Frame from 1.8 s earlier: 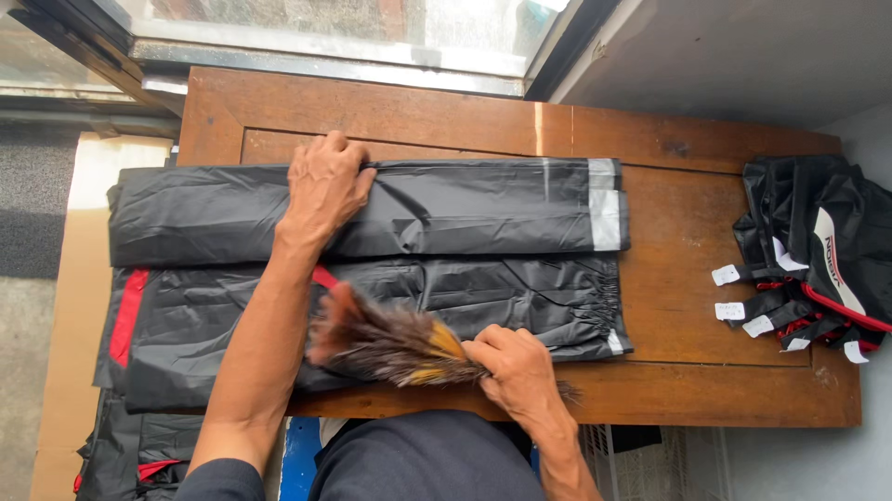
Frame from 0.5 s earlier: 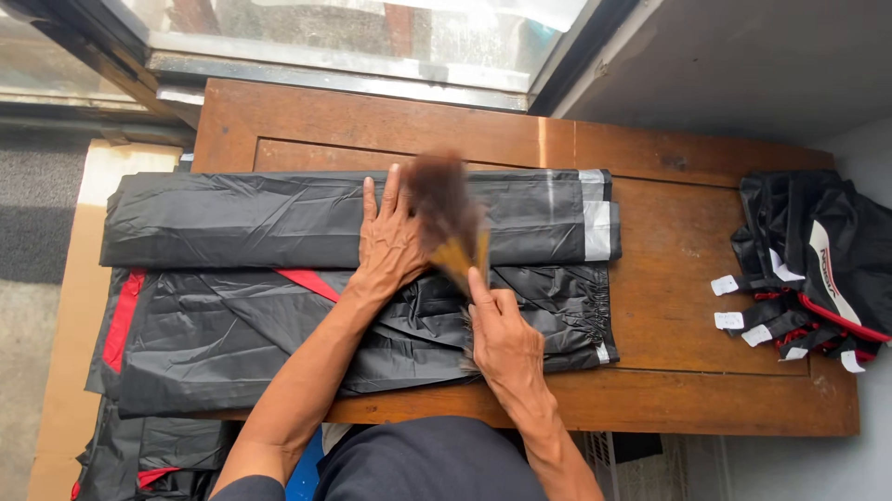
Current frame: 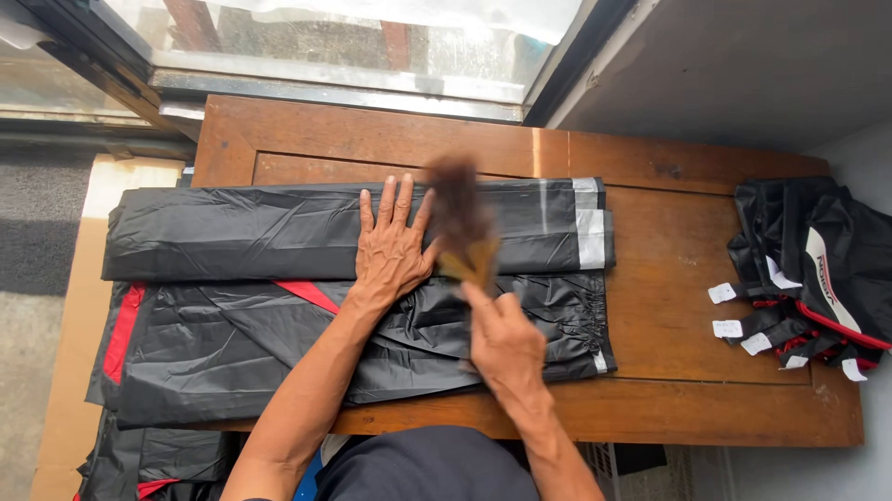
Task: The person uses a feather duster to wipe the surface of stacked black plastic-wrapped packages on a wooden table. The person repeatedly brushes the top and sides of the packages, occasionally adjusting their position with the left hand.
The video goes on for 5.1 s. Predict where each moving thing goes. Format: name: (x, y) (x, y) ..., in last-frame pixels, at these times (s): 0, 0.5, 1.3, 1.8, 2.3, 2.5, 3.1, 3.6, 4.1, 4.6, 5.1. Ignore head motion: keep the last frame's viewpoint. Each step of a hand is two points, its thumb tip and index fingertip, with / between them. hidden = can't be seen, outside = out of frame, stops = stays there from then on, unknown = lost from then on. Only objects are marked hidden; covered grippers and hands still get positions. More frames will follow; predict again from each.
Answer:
brown and yellow feather duster: (471, 257) (596, 275) (488, 262) (508, 255) (397, 240) (386, 246) (401, 246) (274, 252) (274, 252) (416, 233) (413, 240)
black rain suit with red and reflective stripes: (357, 295) (431, 290) (434, 285) (448, 275) stops
left hand: (446, 236)/(434, 190) (505, 236)/(499, 189) (474, 237)/(464, 201) (449, 245)/(429, 197) (397, 317)/(396, 282) (387, 315)/(393, 285) (406, 296)/(408, 303) (279, 305)/(289, 307) (284, 291)/(303, 297) (428, 221)/(431, 228) (400, 202)/(375, 158)
right hand: (476, 313)/(460, 291) (571, 319)/(592, 282) (500, 306)/(492, 271) (498, 304)/(509, 259) (407, 271)/(415, 243) (407, 256)/(401, 244) (430, 203)/(437, 181) (442, 201)/(451, 178) (429, 206)/(443, 182) (449, 217)/(457, 193) (421, 218)/(436, 194)

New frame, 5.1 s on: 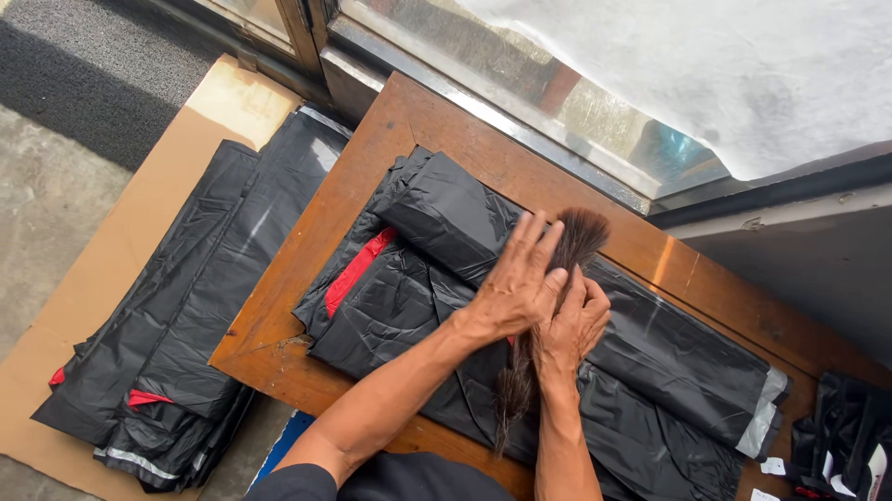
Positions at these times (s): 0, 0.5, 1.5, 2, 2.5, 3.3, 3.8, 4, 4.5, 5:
brown and yellow feather duster: (546, 306) (548, 302) (727, 420) (578, 453) (561, 468) (567, 483) (622, 461) (607, 465) (546, 429) (631, 338)
black rain suit with red and reflective stripes: (537, 331) (537, 331) (537, 331) (545, 347) (552, 359) (524, 356) (529, 350) (537, 358) (488, 331) (488, 331)
left hand: (564, 273)/(561, 224) (468, 192)/(459, 148) (473, 202)/(477, 161) (577, 334)/(603, 325) (604, 317)/(607, 321) (639, 257)/(612, 237) (593, 252)/(619, 221) (644, 363)/(666, 315) (573, 320)/(595, 279) (597, 315)/(614, 289)
right hand: (553, 284)/(574, 266) (553, 289)/(576, 264) (740, 414)/(757, 386) (530, 472)/(566, 435) (543, 453)/(550, 467) outside/(547, 475) (597, 463)/(652, 426) outside/(677, 456) (546, 486)/(561, 435) (613, 389)/(638, 353)

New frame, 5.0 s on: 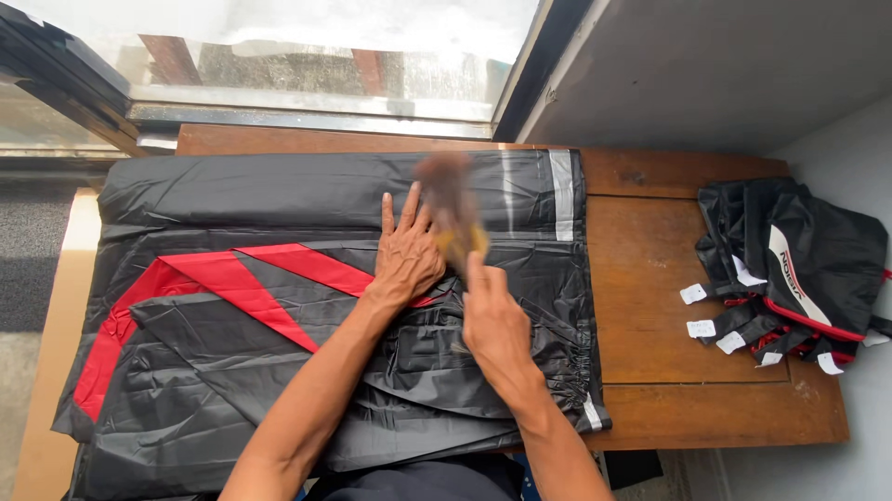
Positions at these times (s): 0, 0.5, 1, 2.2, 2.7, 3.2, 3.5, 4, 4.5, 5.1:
brown and yellow feather duster: (460, 244) (484, 219) (614, 229) (542, 228) (428, 243) (396, 219) (296, 222) (269, 224) (320, 228) (281, 245)
black rain suit with red and reflective stripes: (341, 303) (341, 303) (401, 299) (409, 294) stops
left hand: (443, 241)/(447, 212) (453, 234)/(453, 200) (520, 236)/(517, 200) (426, 232)/(416, 208) (351, 244)/(338, 211) (318, 237)/(288, 199) (243, 222)/(240, 196) (278, 233)/(252, 210) (333, 252)/(319, 219) (285, 263)/(283, 232)
right hand: (470, 296)/(473, 253) (498, 268)/(494, 233) (605, 275)/(619, 239) (540, 274)/(545, 246) (428, 276)/(433, 249) (398, 251)/(405, 222) (302, 259)/(303, 230) (300, 219)/(289, 203) (347, 191)/(369, 160) (351, 189)/(371, 158)

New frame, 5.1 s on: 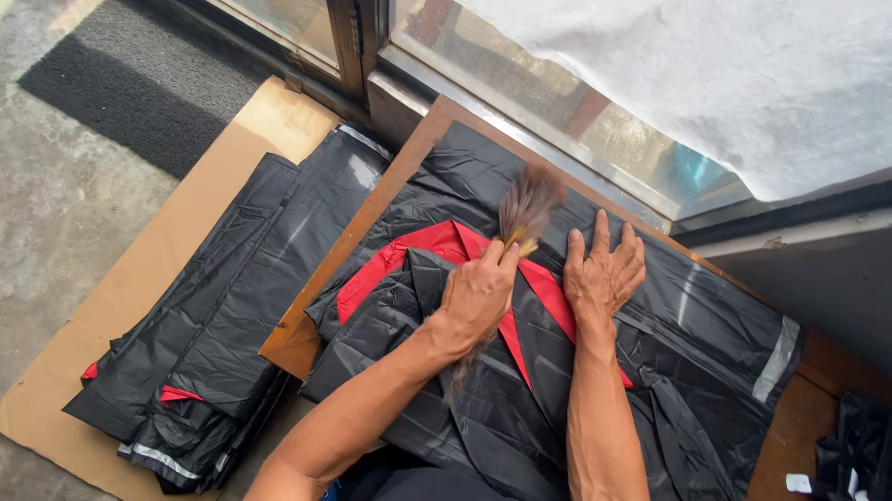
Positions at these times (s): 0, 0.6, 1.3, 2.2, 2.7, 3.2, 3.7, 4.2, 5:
brown and yellow feather duster: (510, 257) (608, 331) (619, 415) (773, 465) (686, 462) (670, 444) outside outside (740, 428)
left hand: (506, 274)/(517, 247) (587, 326)/(599, 278) (572, 314)/(572, 270) (571, 347)/(573, 357) (564, 451)/(554, 410) (553, 429)/(572, 364) (613, 462)/(639, 415) (618, 455)/(633, 405) (501, 331)/(494, 296)
right hand: (574, 234)/(602, 216) (592, 400)/(623, 351) (627, 490)/(639, 455) outside/(757, 500) outside outside/(698, 485) outside outside (715, 480)/(727, 460)

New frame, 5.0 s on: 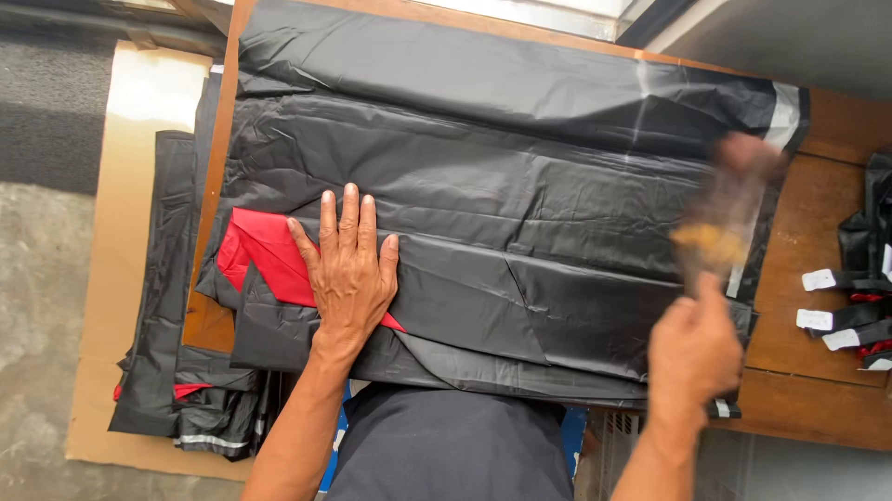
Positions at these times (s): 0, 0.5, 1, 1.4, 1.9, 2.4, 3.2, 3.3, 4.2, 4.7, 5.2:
brown and yellow feather duster: (714, 239) (339, 237) (346, 152) (478, 94) (644, 193) (783, 261) (738, 282) (701, 280) (579, 253) (579, 281) (539, 359)
black rain suit with red and reflective stripes: (495, 223) (495, 223) (495, 223) (495, 223) (495, 223) (483, 224) (507, 223) (507, 223) (484, 225) (513, 246) (495, 275)
left hand: (393, 233)/(371, 197) (345, 267)/(301, 204) (365, 262)/(322, 202) (436, 266)/(410, 206) (446, 359)/(469, 270) (487, 212)/(449, 210) (572, 237)/(585, 186) (572, 238)/(584, 189) (553, 123)/(527, 50) (553, 264)/(558, 227) (469, 226)/(481, 119)
right hand: (692, 305)/(703, 280) (393, 275)/(371, 258) (414, 199)/(387, 181) (513, 165)/(505, 125) (653, 279)/(665, 245) (736, 367)/(796, 349) (729, 354)/(742, 335) (702, 359)/(721, 330) (598, 321)/(610, 302) (601, 345)/(613, 321) (592, 426)/(582, 399)

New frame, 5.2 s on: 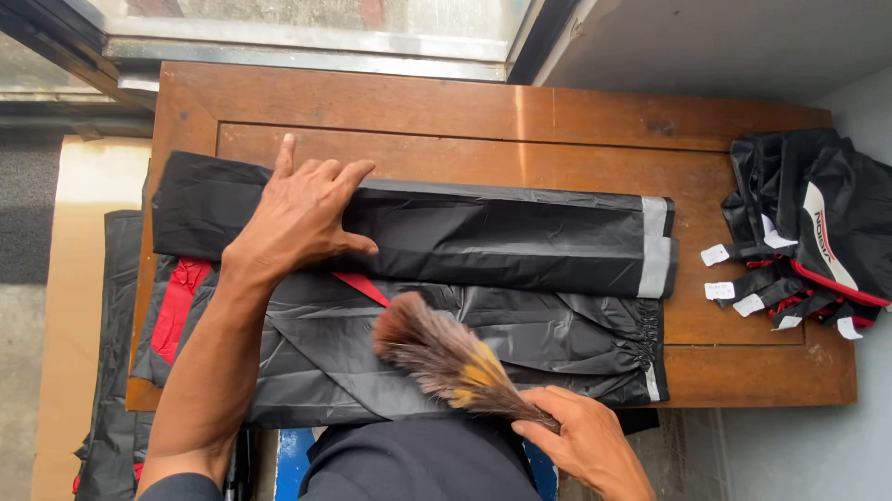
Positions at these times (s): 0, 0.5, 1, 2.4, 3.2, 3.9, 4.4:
brown and yellow feather duster: (467, 369) (434, 457) (493, 305) (445, 276) (581, 228) (576, 245) (594, 231)
black rain suit with red and reflective stripes: (411, 295) (405, 292) (415, 297) (403, 226) (323, 250) (335, 237) (343, 237)
left hand: (376, 253)/(369, 160) (371, 335)/(372, 287) (381, 426)/(395, 336) (414, 328)/(393, 308) (428, 360)/(416, 296) (477, 339)/(493, 289) (508, 288)/(495, 199)
right hand: (521, 423)/(511, 400) (500, 485)/(483, 471) (492, 405)/(529, 325) (487, 320)/(486, 320) (540, 278)/(573, 275) (546, 299)/(576, 310) (566, 285)/(597, 282)

